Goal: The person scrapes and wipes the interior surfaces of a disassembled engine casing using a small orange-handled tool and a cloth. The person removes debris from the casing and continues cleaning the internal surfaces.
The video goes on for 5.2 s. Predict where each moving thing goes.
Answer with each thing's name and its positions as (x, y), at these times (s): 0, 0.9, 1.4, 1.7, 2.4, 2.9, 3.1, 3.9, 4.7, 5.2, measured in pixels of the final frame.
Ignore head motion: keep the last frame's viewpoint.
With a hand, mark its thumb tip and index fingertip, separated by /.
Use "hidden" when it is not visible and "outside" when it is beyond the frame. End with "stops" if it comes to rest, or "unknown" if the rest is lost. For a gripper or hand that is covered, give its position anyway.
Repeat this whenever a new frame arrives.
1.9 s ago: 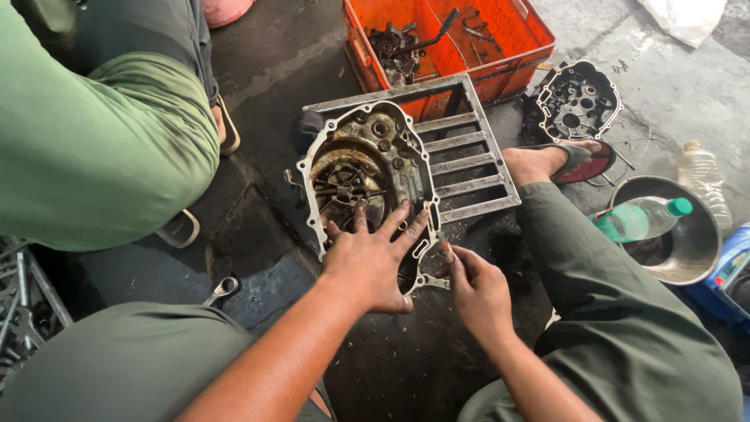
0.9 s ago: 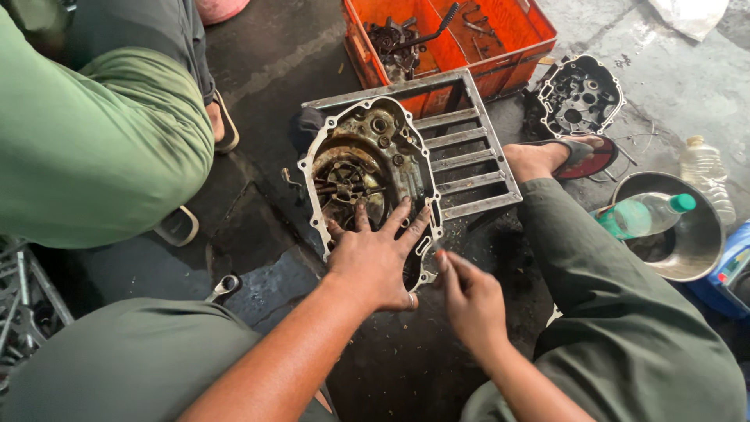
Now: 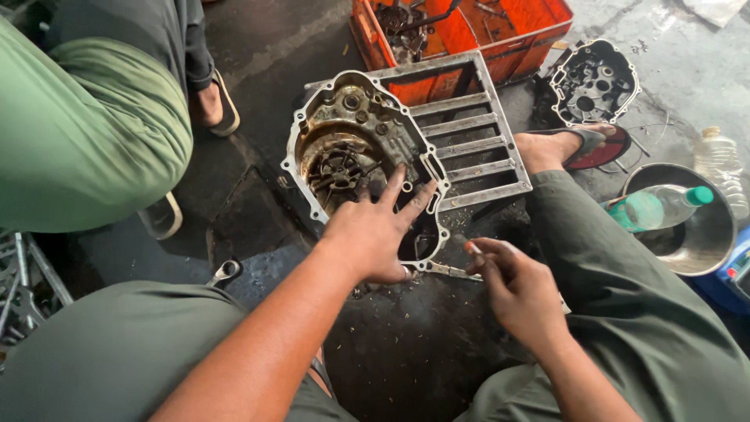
black Honda engine cover: (363, 164) (364, 159) (367, 154) (365, 154) (364, 159) (358, 158) (350, 172) (344, 179) (346, 184) (342, 185)
orange-handled utility knife: (471, 247) (457, 231) (459, 247) (452, 256) (452, 254) (455, 253) (461, 232) (466, 241) (483, 228) (468, 210)
left hand: (402, 281)/(433, 179) (404, 279)/(433, 181) (404, 276)/(435, 180) (402, 274)/(435, 178) (410, 281)/(432, 177) (401, 268)/(421, 172) (406, 276)/(418, 177) (394, 266)/(418, 180) (410, 262)/(427, 183) (406, 254)/(425, 199)
right hand: (479, 260)/(472, 244) (471, 241)/(463, 229) (464, 253)/(464, 254) (457, 256)/(459, 258) (453, 261)/(454, 262) (459, 259)/(459, 257) (466, 241)/(465, 237) (470, 253)/(460, 235) (484, 240)/(478, 226) (485, 234)/(475, 194)

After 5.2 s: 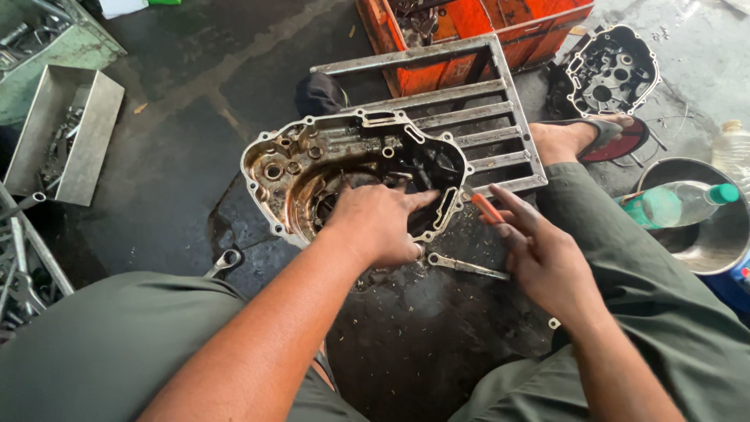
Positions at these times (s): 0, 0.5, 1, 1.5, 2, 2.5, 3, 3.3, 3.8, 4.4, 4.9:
black Honda engine cover: (349, 176) (345, 174) (346, 175) (346, 176) (346, 177) (356, 192) (364, 170) (377, 172) (371, 160) (364, 163) (375, 185)
orange-handled utility knife: (485, 207) (478, 207) (474, 209) (470, 216) (465, 244) (439, 312) (407, 301) stops
left hand: (416, 250)/(436, 193) (418, 250)/(430, 189) (415, 251)/(433, 192) (415, 251)/(433, 191) (415, 251)/(433, 190) (420, 232)/(429, 183) (280, 64)/(250, 53) (294, 133)/(294, 142) (291, 117)/(293, 115) (281, 117)/(281, 115) (290, 133)/(281, 120)
right hand: (500, 233)/(491, 190) (502, 228)/(491, 202) (498, 235)/(486, 208) (497, 245)/(482, 212) (494, 263)/(479, 229) (466, 329)/(438, 319) (483, 217)/(473, 213) (469, 216)/(464, 200) (460, 227)/(451, 207) (464, 227)/(454, 208) (466, 255)/(461, 241)

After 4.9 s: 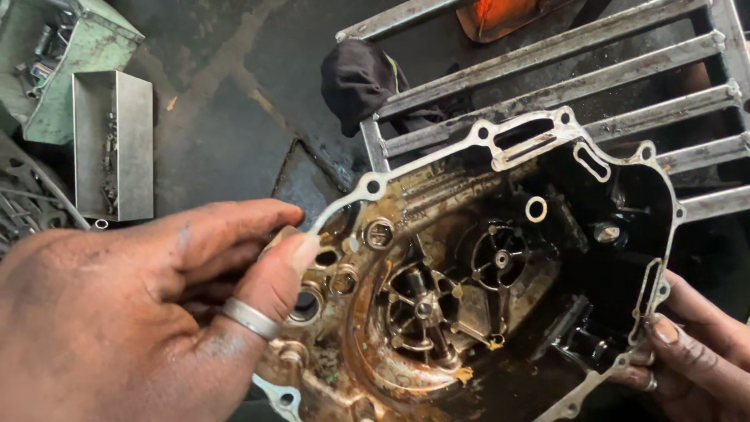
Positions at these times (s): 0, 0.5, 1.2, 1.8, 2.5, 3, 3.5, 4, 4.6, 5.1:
black Honda engine cover: (469, 275) (485, 278) outside hidden outside hidden hidden hidden outside (618, 267)
left hand: (282, 266)/(271, 216) (304, 295)/(286, 243) (322, 372)/(285, 287) outside/(286, 340) (305, 378)/(273, 297) unknown
right hand: (657, 324)/(636, 277) (649, 322)/(638, 293) (479, 391)/(473, 322) outside/(725, 402) (703, 380)/(662, 381) unknown

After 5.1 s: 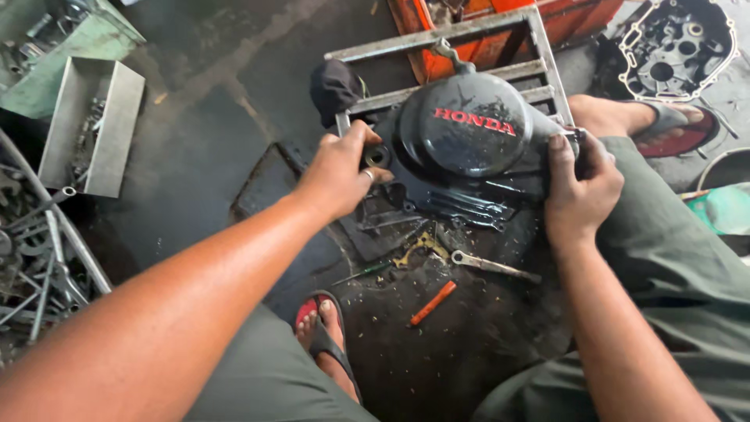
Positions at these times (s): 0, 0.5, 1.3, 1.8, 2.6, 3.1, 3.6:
black Honda engine cover: (466, 150) (493, 125) (580, 125) (512, 154) (491, 133) (557, 133) (480, 170)
left hand: (391, 176)/(374, 138) (385, 148)/(368, 107) (377, 79)/(372, 64) (402, 133)/(408, 76) (375, 91)/(375, 22) (364, 196)/(362, 181) (361, 193)/(361, 185)
right hand: (562, 136)/(566, 134) (616, 119)/(620, 110) (694, 114)/(661, 99) (701, 128)/(666, 78) (581, 132)/(600, 105) (664, 106)/(666, 90) (628, 158)/(644, 143)

